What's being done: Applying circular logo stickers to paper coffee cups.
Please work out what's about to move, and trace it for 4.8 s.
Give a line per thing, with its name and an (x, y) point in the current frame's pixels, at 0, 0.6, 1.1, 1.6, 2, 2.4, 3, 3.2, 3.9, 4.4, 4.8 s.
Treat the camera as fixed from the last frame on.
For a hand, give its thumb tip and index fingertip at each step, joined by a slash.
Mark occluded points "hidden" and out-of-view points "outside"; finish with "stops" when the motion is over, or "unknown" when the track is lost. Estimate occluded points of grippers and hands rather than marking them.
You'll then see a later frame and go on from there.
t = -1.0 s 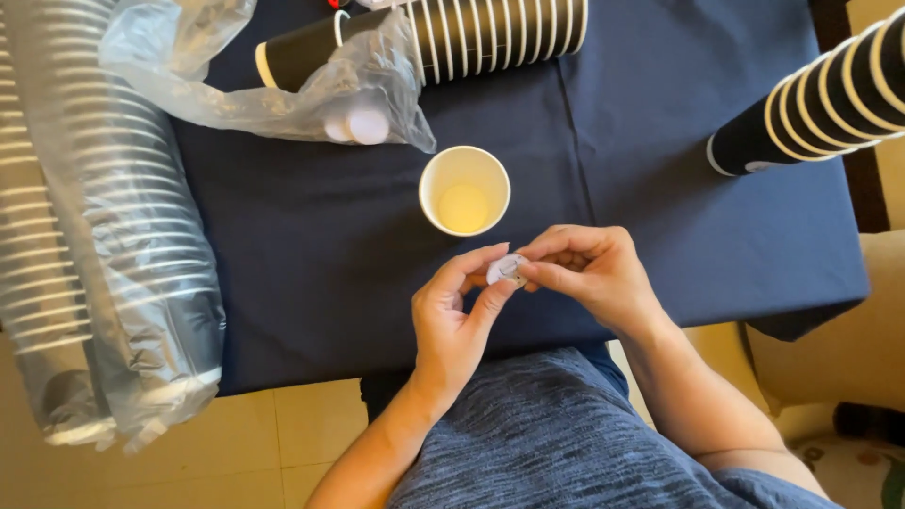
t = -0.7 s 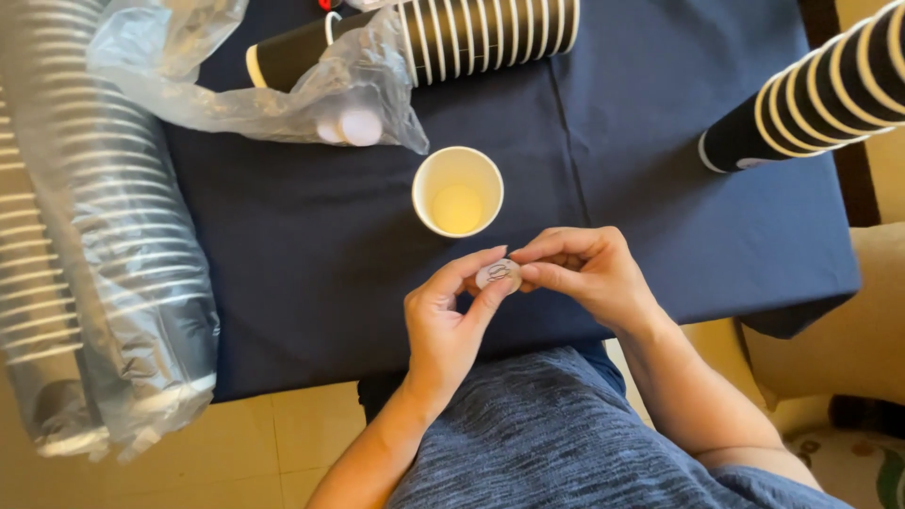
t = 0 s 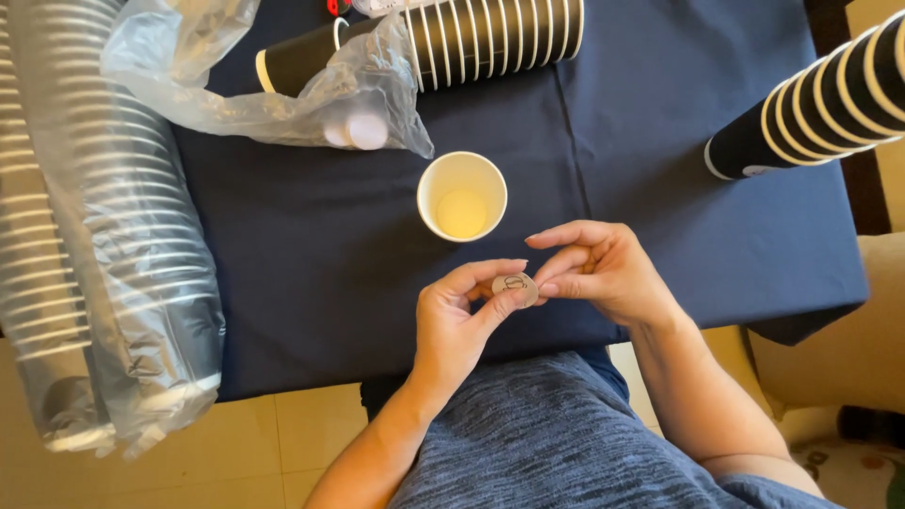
right hand: (539, 296)/(530, 243) (540, 296)/(528, 242) (540, 296)/(530, 242) (541, 295)/(530, 237) (542, 298)/(527, 230) (545, 299)/(525, 214) (548, 296)/(527, 204) (547, 296)/(527, 206) (546, 295)/(526, 210) (546, 292)/(528, 204) (548, 298)/(532, 197)

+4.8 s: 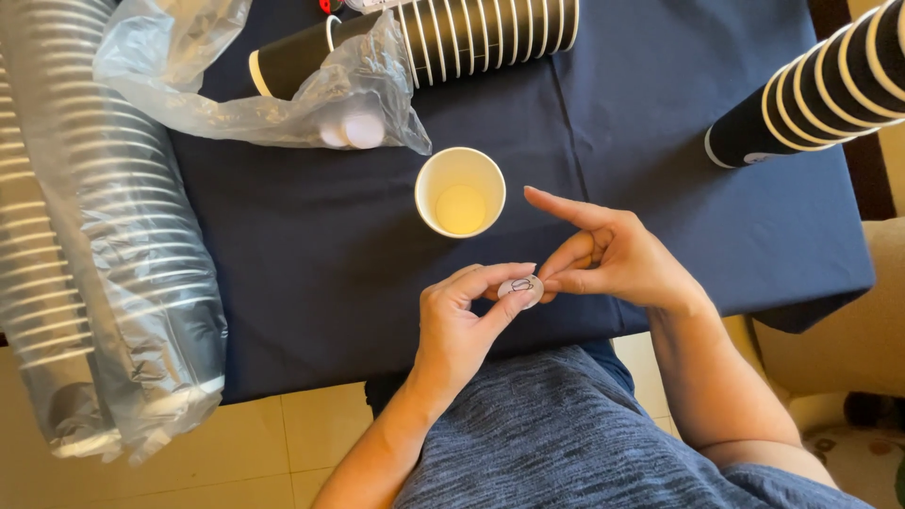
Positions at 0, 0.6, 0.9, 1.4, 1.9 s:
round white logo sticker: (520, 290) (527, 295) (529, 291) (521, 277) (519, 260)
left hand: (535, 291)/(533, 265) (532, 298)/(541, 282) (532, 294)/(538, 278) (528, 282)/(533, 268) (524, 275)/(528, 268)
right hand: (548, 291)/(530, 190) (541, 299)/(516, 197) (538, 290)/(514, 192) (532, 278)/(503, 183) (532, 269)/(501, 175)

